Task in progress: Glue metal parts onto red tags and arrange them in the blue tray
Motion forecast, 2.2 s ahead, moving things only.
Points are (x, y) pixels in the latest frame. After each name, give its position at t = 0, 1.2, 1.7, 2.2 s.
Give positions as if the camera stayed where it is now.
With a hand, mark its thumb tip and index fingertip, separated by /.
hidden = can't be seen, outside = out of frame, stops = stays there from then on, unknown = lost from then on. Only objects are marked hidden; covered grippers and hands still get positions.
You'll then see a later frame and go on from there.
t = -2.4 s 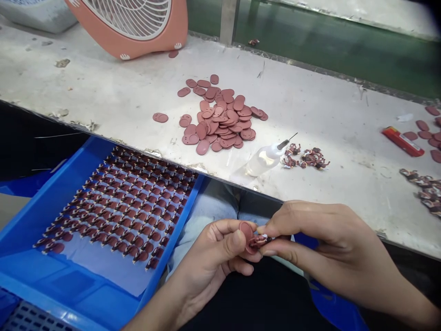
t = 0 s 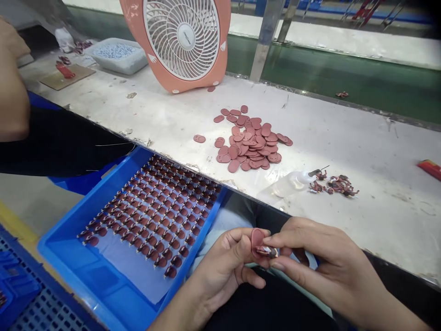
red oval tag: (258, 242) (96, 241) (103, 241) hidden
small red and silver metal part: (269, 251) (90, 242) (99, 241) hidden
left hand: (249, 233)/(267, 235) (101, 240)/(94, 243) (107, 239)/(98, 242) (106, 216)/(101, 216)

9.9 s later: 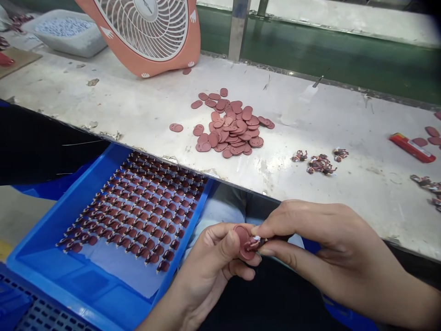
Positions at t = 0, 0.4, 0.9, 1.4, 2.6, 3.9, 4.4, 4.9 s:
red oval tag: (243, 242) (244, 252) (243, 262) (240, 249) (226, 233) (64, 258) (78, 253) hidden
small red and silver metal part: (254, 242) (260, 275) (258, 274) (257, 274) (235, 236) (57, 262) (73, 254) hidden
left hand: (238, 231)/(254, 242) (244, 251)/(253, 241) (255, 283)/(255, 252) (245, 251)/(253, 241) (217, 221)/(243, 228) (70, 256)/(64, 261) (84, 253)/(75, 260) (171, 155)/(174, 150)
right hand: (266, 245)/(258, 247) (277, 277)/(260, 271) unknown

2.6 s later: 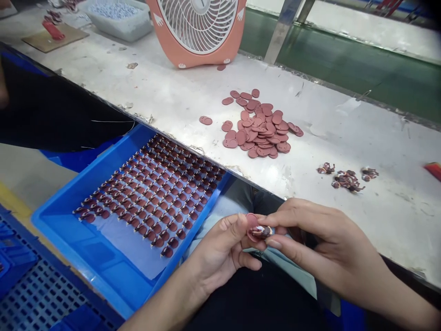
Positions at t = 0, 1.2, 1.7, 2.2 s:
red oval tag: (252, 227) (80, 224) (92, 223) hidden
small red and silver metal part: (263, 232) (74, 226) (87, 222) hidden
left hand: (247, 214)/(268, 227) (86, 223)/(80, 227) (97, 223)/(88, 228) (202, 144)/(203, 140)

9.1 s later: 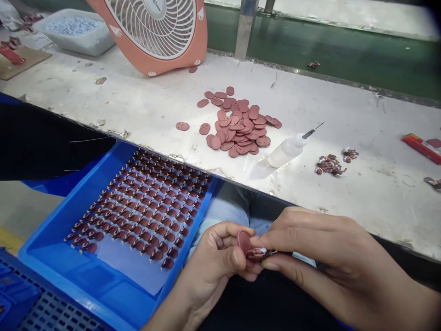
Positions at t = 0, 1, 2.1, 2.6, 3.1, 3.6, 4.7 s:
red oval tag: (245, 245) (250, 260) hidden hidden (269, 251) (242, 221) (224, 206)
small red and silver metal part: (258, 253) (272, 291) hidden hidden (329, 311) (249, 223) (229, 215)
left hand: (244, 254)/(250, 247) (264, 286)/(251, 249) unknown
right hand: (270, 258)/(267, 268) (275, 283)/(258, 272) unknown

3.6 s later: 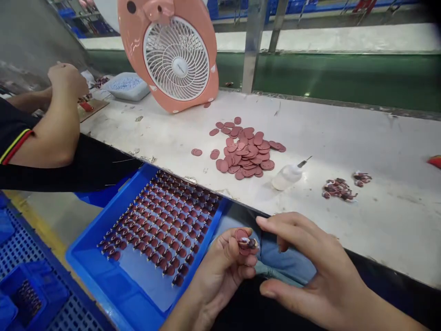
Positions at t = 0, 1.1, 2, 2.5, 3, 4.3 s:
red oval tag: (243, 241) (228, 226) (108, 260) (122, 253) (125, 252) hidden
small red and silver metal part: (249, 244) (231, 235) (104, 265) (118, 255) (121, 253) hidden
left hand: (237, 240)/(247, 236) (210, 236)/(236, 221) (117, 257)/(115, 257) (128, 253)/(123, 252) (129, 252)/(123, 251) (231, 198)/(234, 181)
right hand: (263, 276)/(258, 223) (236, 239)/(229, 232) unknown

